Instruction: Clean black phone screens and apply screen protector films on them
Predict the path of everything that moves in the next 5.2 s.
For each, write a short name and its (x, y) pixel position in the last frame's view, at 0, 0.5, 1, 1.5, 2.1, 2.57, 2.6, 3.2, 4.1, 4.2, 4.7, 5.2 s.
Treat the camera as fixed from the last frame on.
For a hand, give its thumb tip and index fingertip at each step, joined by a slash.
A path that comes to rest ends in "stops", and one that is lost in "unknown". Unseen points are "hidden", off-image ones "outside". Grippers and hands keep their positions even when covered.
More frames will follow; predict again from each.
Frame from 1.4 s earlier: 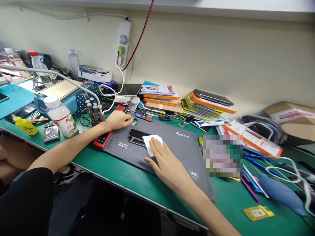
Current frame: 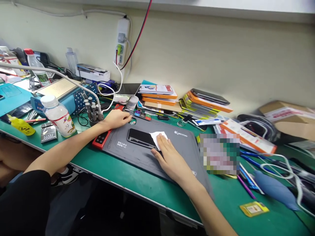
white cleaning wipe: (159, 139) (160, 139) (161, 148) (161, 147) (161, 145) (160, 146) (160, 145) (153, 141) (149, 139) (149, 141) (148, 142) (146, 138)
right hand: (152, 149)/(156, 133) (153, 150)/(156, 135) (151, 153)/(157, 144) (155, 150)/(157, 145) (157, 149)/(157, 144) (154, 149)/(157, 144) (154, 149)/(157, 143) (148, 153)/(149, 137) (144, 154)/(145, 138) (144, 154)/(145, 139) (146, 152)/(144, 142) (134, 155)/(141, 136)

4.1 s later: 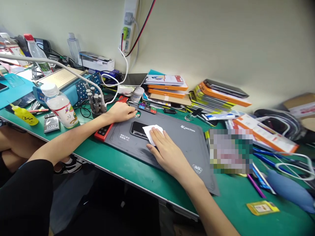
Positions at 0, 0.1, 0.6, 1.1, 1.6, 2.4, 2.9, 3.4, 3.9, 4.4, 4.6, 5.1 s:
white cleaning wipe: (153, 133) (153, 135) (152, 136) (150, 132) (144, 131) (140, 125) (135, 124) (135, 122) (161, 131) (184, 131) stops
left hand: (136, 112)/(129, 116) (135, 112)/(129, 116) (135, 112)/(128, 116) (134, 111)/(127, 115) (135, 112)/(127, 116) (135, 112)/(128, 115) (134, 110)/(127, 114) (134, 109)/(127, 113) (136, 112)/(129, 116) (139, 118)/(137, 116) (141, 128)/(143, 123) (141, 135)/(147, 128)
right hand: (147, 147)/(148, 132) (147, 147)/(148, 133) (148, 146)/(147, 135) (136, 148)/(145, 129) (127, 147)/(140, 128) (124, 140)/(136, 123) (119, 139)/(131, 122) (124, 135)/(132, 121) (164, 137)/(159, 134) (167, 135)/(162, 128) (168, 137)/(161, 134) (170, 141)/(161, 140)

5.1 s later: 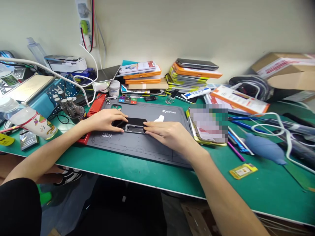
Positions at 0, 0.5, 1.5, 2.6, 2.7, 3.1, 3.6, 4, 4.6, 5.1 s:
black smartphone: (129, 125) (131, 123) (123, 120) (129, 124) (129, 124) (131, 121) (134, 120) (130, 121) (129, 116) (132, 117)
white cleaning wipe: (159, 120) (156, 127) (122, 121) (152, 120) (155, 119) (150, 120) (150, 118) (139, 119) (142, 111) (147, 113)
left hand: (122, 131)/(127, 123) (122, 127)/(128, 122) (120, 124)/(123, 123) (121, 133)/(131, 114) (120, 132)/(132, 111) (123, 131)/(132, 106) (125, 128)/(132, 106) (125, 124)/(132, 100) (123, 125)/(128, 101) (121, 124)/(128, 105)
right hand: (149, 131)/(143, 131) (156, 127)/(155, 121) (132, 126)/(120, 121) (158, 120)/(154, 120) (161, 119)/(156, 118) (156, 120)/(150, 119) (157, 119)/(149, 117) (147, 121)/(139, 116) (147, 116)/(137, 112) (151, 115)/(147, 108)

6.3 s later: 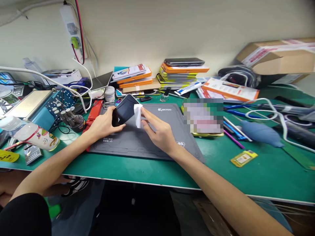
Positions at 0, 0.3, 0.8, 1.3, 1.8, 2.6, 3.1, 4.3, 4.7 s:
black smartphone: (127, 110) (129, 118) (125, 110) (130, 116) (129, 118) (129, 124) (129, 125) (127, 122) (124, 117)
white cleaning wipe: (138, 115) (140, 112) (141, 112) (147, 114) (144, 125) (119, 107) (125, 114) (123, 114) (126, 110)
left hand: (124, 126)/(115, 109) (124, 130)/(121, 113) (123, 124)/(121, 105) (126, 125)/(124, 100) (127, 130)/(125, 101) (127, 135)/(129, 108) (128, 136)/(133, 110) (126, 132)/(129, 107) (125, 126)/(123, 102)
right hand: (144, 122)/(140, 107) (143, 122)/(141, 103) (144, 121)/(141, 104) (146, 115)/(142, 109) (142, 121)/(137, 116) (130, 133)/(120, 111) (134, 133)/(126, 107) (127, 142)/(127, 112) (129, 131)/(125, 112)

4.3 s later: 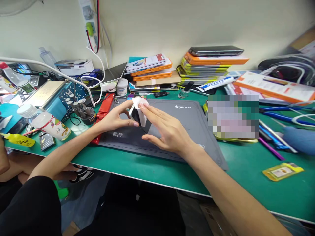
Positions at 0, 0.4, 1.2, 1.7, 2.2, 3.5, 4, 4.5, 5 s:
black smartphone: (140, 117) (137, 111) (142, 118) stops
white cleaning wipe: (140, 107) (142, 104) (164, 115) (174, 116) (177, 115) stops
left hand: (139, 128)/(143, 100) (137, 121)/(137, 95) (134, 127)/(134, 110) (135, 127)/(134, 111) (135, 128)/(137, 115) (136, 125)/(138, 119) (136, 125)/(140, 119) (135, 119)/(135, 118) (136, 125)/(135, 121)
right hand: (139, 138)/(143, 106) (141, 126)/(139, 106) (157, 119)/(152, 110) (167, 115)/(160, 115) (161, 124)/(157, 126) (163, 126)/(159, 129) stops

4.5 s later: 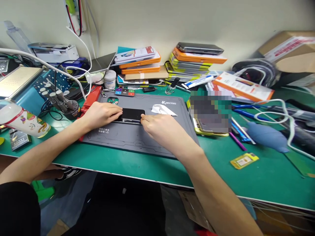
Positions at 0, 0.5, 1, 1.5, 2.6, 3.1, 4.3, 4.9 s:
left hand: (121, 114)/(122, 114) (123, 121)/(122, 117) (122, 124)/(121, 117) (115, 123)/(122, 117) (117, 123)/(121, 116) stops

